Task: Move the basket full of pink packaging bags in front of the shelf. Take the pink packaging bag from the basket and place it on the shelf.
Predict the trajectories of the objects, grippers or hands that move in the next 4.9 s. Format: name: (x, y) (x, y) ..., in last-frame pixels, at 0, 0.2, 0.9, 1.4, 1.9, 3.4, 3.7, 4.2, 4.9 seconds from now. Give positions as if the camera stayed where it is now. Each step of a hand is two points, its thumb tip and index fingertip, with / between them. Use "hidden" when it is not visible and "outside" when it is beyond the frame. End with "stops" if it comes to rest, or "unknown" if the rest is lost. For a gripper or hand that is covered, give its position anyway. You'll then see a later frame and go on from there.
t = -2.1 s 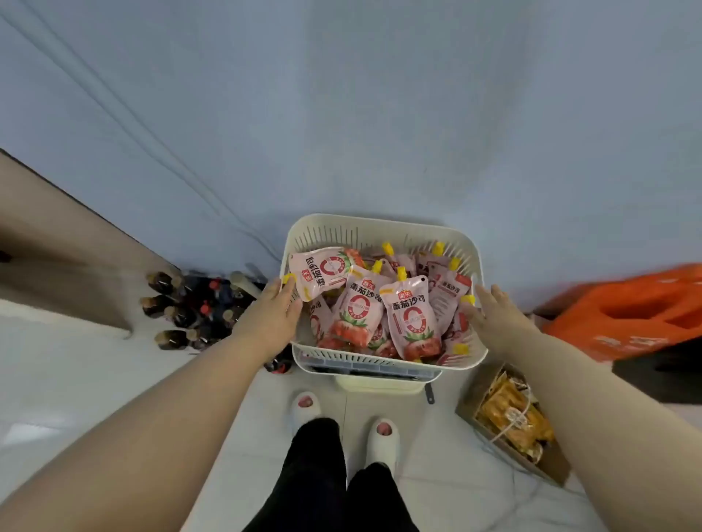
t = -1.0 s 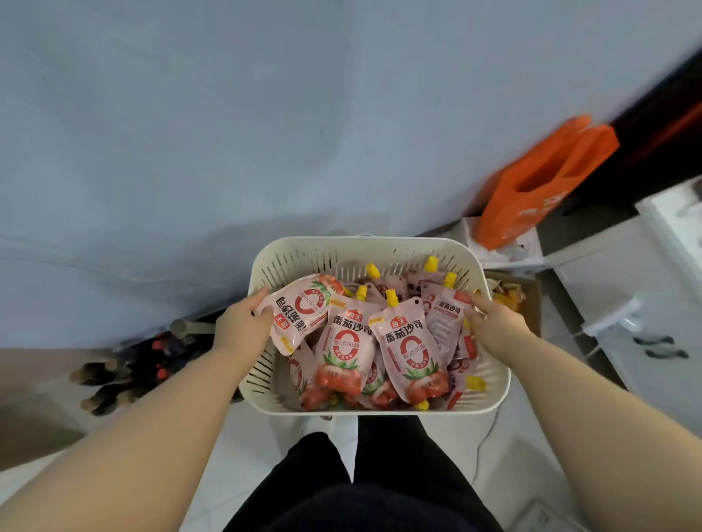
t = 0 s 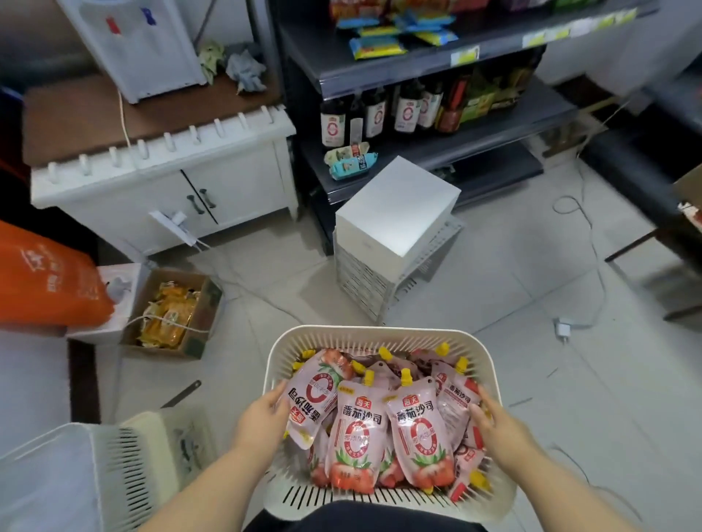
white slotted plastic basket: (386, 422) (439, 401) (490, 151) (445, 85) (436, 95) (441, 71) stops
pink ketchup pouch with yellow cap: (315, 395) (315, 395) (315, 395) (315, 395) (315, 395) (339, 199) (340, 199) (384, 190) (383, 182)
pink ketchup pouch with yellow cap: (421, 434) (421, 434) (421, 434) (421, 434) (421, 434) (429, 180) (424, 189) (425, 199) (421, 173)
left hand: (287, 394)/(285, 378) (341, 370)/(341, 351) (370, 120)/(382, 99) (357, 131)/(341, 120) (347, 146)/(327, 139) (385, 178)/(371, 165) (368, 156)/(366, 155) (408, 138)/(384, 136) (402, 105)/(395, 104)
right hand: (472, 403)/(477, 383) (522, 401)/(525, 386) (597, 152)/(598, 145) (473, 78)/(463, 80) (464, 105)/(450, 103) (430, 142)/(439, 137) (426, 143)/(437, 138) (433, 132)/(436, 137) (438, 98)/(435, 95)

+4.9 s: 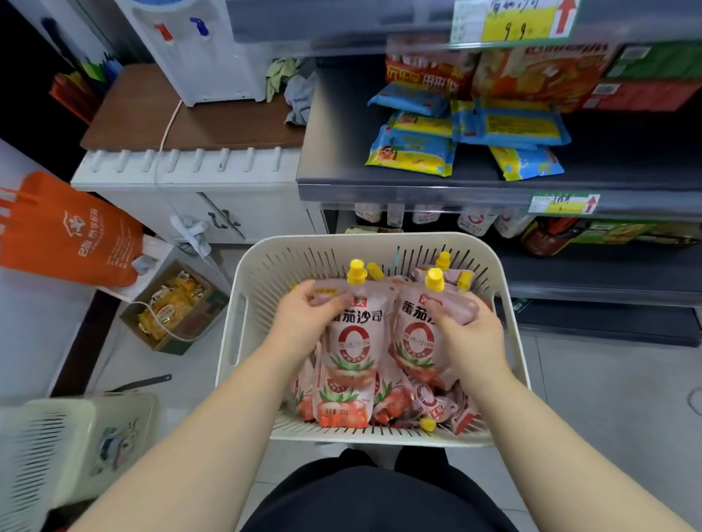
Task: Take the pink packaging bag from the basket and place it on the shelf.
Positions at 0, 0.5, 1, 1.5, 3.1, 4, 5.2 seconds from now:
pink ketchup pouch with yellow cap: (353, 332) (375, 348) (363, 325) hidden outside stops
pink ketchup pouch with yellow cap: (422, 335) (426, 350) (445, 325) hidden hidden outside outside
left hand: (354, 297)/(345, 288) (378, 311)/(375, 304) (353, 272)/(349, 275) unknown
right hand: (428, 303)/(431, 291) (418, 315)/(417, 316) (456, 279)/(446, 287) unknown

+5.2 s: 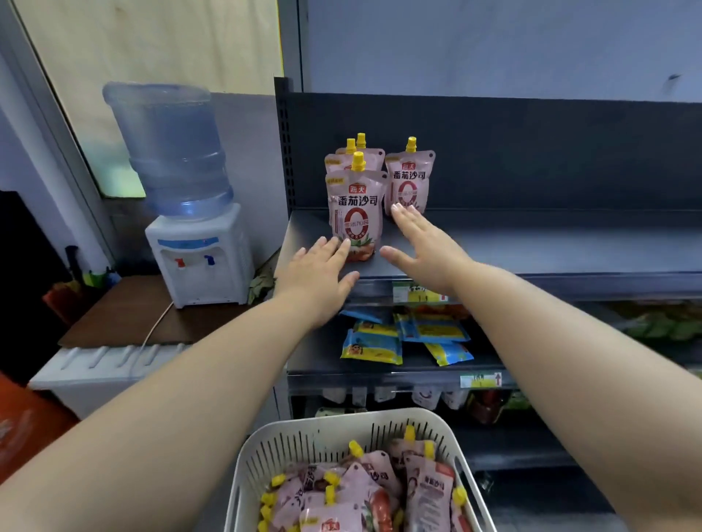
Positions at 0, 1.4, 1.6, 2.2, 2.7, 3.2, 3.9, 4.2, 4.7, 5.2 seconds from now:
pink ketchup pouch with yellow cap: (331, 519) outside outside outside outside outside outside (341, 452) (360, 329) (419, 223)
pink ketchup pouch with yellow cap: hidden hidden (391, 529) outside (395, 499) (397, 492) (399, 487) (416, 404) (471, 303) (446, 201)
left hand: (356, 269)/(347, 233) (307, 501)/(308, 508) (288, 479)/(292, 486) (333, 484)/(335, 500) (358, 506)/(346, 501) (334, 525)/(327, 519) (345, 495)/(341, 484) (350, 415)/(351, 405) (362, 293)/(361, 284) (407, 196)/(397, 187)
right hand: (380, 247)/(393, 202) (359, 514)/(371, 484) (367, 522)/(376, 509) (379, 501)/(399, 502) (398, 465)/(405, 463) (411, 454)/(407, 461) (399, 457)/(400, 458) (413, 381)/(414, 376) (484, 261)/(476, 254) (460, 159)/(458, 159)

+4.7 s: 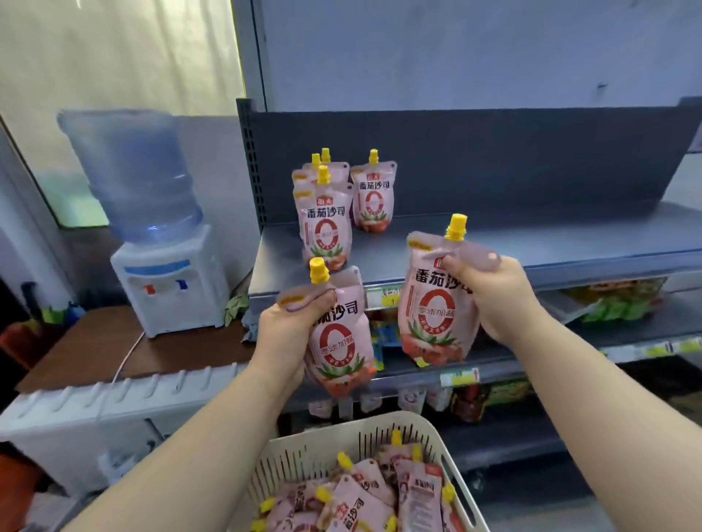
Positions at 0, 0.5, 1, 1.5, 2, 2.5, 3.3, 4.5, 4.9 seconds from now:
pink ketchup pouch with yellow cap: (333, 335) (365, 245) (375, 232) (385, 226) stops
pink ketchup pouch with yellow cap: (440, 302) (409, 210) (367, 215) (373, 199) (369, 192) stops
pink ketchup pouch with yellow cap: hidden hidden hidden hidden hidden hidden (353, 515) (352, 512) (348, 472)
pink ketchup pouch with yellow cap: hidden hidden hidden hidden hidden hidden hidden (389, 506) (386, 436)
left hand: (333, 300)/(332, 292) (370, 205)/(360, 197) (388, 192)/(382, 184) (401, 191)/(396, 184) (391, 196)/(388, 180) (393, 176)/(382, 140) (326, 367)/(320, 325) (331, 507)/(329, 512) (320, 452)/(327, 457)
right hand: (444, 260)/(436, 254) (417, 168)/(416, 168) (377, 181)/(375, 182) (385, 192)/(381, 188) (397, 222)/(394, 217) (422, 183)/(424, 174) (341, 355)/(347, 313) (369, 474)/(371, 483) (405, 418)/(411, 430)

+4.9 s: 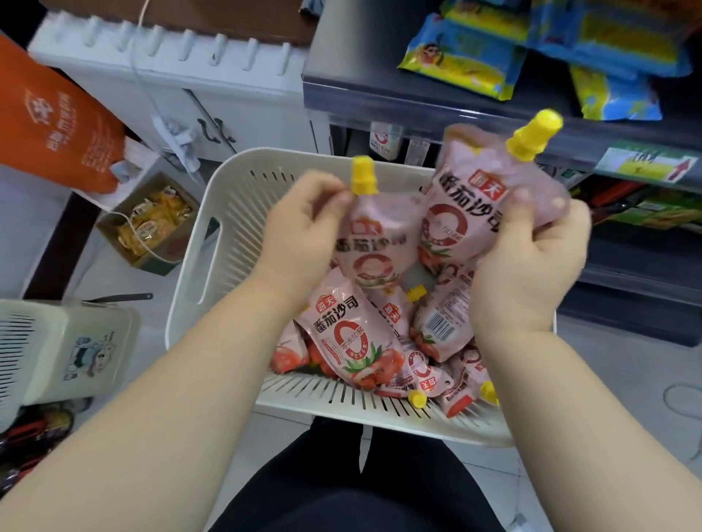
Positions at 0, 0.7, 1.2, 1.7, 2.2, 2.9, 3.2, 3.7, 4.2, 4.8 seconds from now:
pink ketchup pouch with yellow cap: (375, 241) (351, 299) (357, 286) (367, 282) (366, 282) (370, 283) (380, 207) hidden hidden hidden
pink ketchup pouch with yellow cap: (469, 208) (420, 274) (422, 275) (427, 272) (425, 273) (432, 283) (511, 239) hidden hidden hidden
left hand: (348, 192)/(354, 202) (347, 261)/(347, 262) (334, 246)/(354, 257) (344, 263)/(364, 268) (345, 290)/(356, 269) (387, 240)/(382, 232) (395, 146)/(395, 127) unknown
right hand: (525, 192)/(528, 217) (432, 239)/(432, 261) (426, 238)/(433, 265) (427, 240)/(439, 265) (425, 241)/(435, 260) (433, 236)/(428, 250) (535, 156)/(521, 176) unknown

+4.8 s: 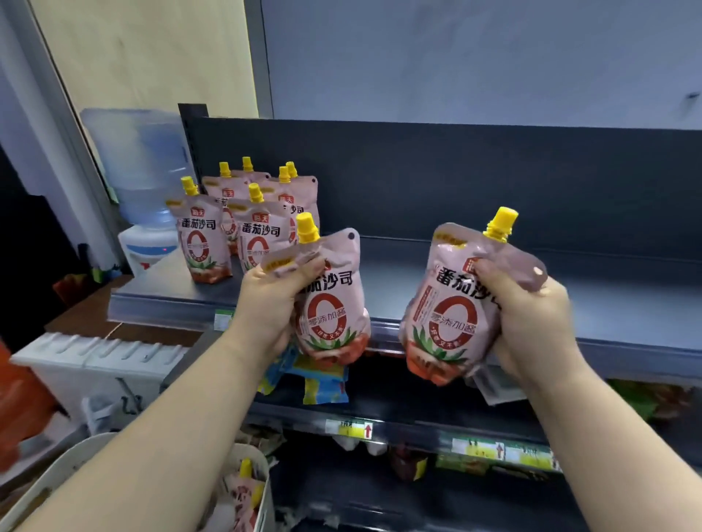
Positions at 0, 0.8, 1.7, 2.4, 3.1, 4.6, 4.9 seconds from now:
pink ketchup pouch with yellow cap: (326, 302) (331, 231) (354, 232) stops
pink ketchup pouch with yellow cap: (461, 307) (365, 198) (364, 183) (364, 183) (364, 183) hidden hidden
left hand: (323, 261)/(325, 250) (345, 184)/(346, 172) (347, 194)/(354, 186) (348, 178)/(345, 149) (345, 346)/(331, 306) outside/(73, 512) outside
right hand: (475, 262)/(474, 261) (366, 178)/(361, 187) (393, 220)/(400, 213) (387, 233)/(396, 214) (364, 368)/(366, 313) outside/(180, 530) outside

